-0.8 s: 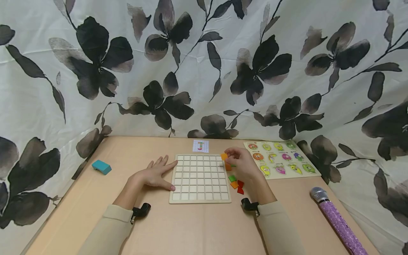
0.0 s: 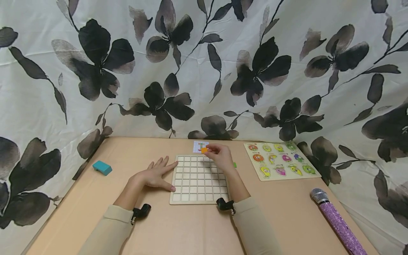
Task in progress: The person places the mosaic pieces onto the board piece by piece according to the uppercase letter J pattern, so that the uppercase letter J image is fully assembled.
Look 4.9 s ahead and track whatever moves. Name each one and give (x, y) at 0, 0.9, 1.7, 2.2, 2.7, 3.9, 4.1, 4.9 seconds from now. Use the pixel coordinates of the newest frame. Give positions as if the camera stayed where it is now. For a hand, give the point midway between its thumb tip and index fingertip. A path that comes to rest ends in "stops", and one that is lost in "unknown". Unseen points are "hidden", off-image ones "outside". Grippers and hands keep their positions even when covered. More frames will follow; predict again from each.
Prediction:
orange mosaic tile: (204, 151) (195, 155) (194, 162) stops
right hand: (204, 151) (194, 156) (192, 163) (193, 164) (193, 164) (195, 152) (201, 149) (221, 147)

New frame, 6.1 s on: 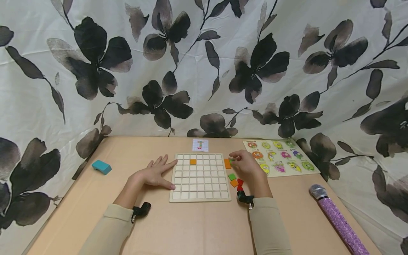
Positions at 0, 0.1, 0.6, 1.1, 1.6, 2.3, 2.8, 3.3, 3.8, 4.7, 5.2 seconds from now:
green mosaic tile: hidden hidden (232, 162) (233, 163) (233, 163) (234, 161) (231, 157) (226, 151) (217, 148) (202, 152) (200, 156)
right hand: (230, 160) (229, 160) (230, 161) (230, 163) (232, 163) (234, 162) (231, 158) (225, 152) (217, 148) (202, 153) (200, 157)

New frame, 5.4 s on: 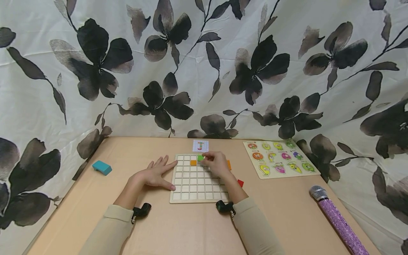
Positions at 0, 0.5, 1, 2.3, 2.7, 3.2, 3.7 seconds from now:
right hand: (200, 160) (200, 162) (199, 162) (199, 163) (199, 159) (200, 154) (210, 148)

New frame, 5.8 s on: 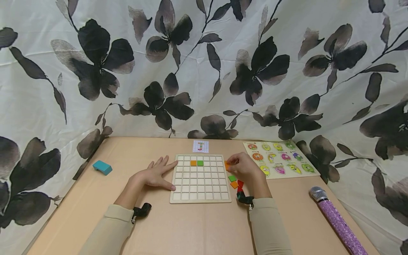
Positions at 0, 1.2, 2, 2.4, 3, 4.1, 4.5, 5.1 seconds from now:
orange mosaic tile: (228, 168) (228, 168) (228, 169) (228, 165) (225, 159) (215, 153) (212, 155) (209, 159)
right hand: (226, 168) (227, 169) (227, 171) (227, 166) (224, 159) (213, 154) (210, 156) (206, 159)

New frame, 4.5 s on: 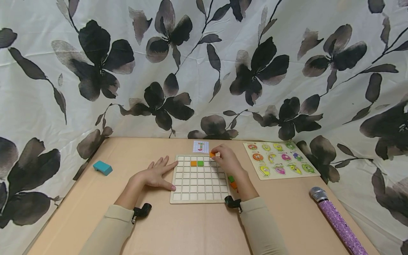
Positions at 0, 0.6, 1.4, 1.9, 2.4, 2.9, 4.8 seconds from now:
orange mosaic tile: (212, 155) (209, 159) (207, 163) stops
right hand: (210, 156) (206, 159) (205, 163) (204, 163) (204, 163) (204, 164) (213, 152)

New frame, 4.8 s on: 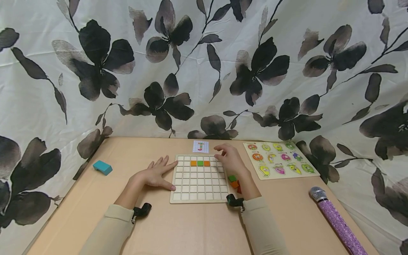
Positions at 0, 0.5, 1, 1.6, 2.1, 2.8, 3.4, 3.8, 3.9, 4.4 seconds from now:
orange mosaic tile: hidden (227, 163) (227, 163) (227, 163) (227, 163) (227, 163) (227, 161) (226, 159) (226, 158) (222, 155)
right hand: (213, 152) (219, 151) (222, 152) (225, 157) (225, 162) (225, 164) (225, 161) (224, 158) (223, 158) (219, 155)

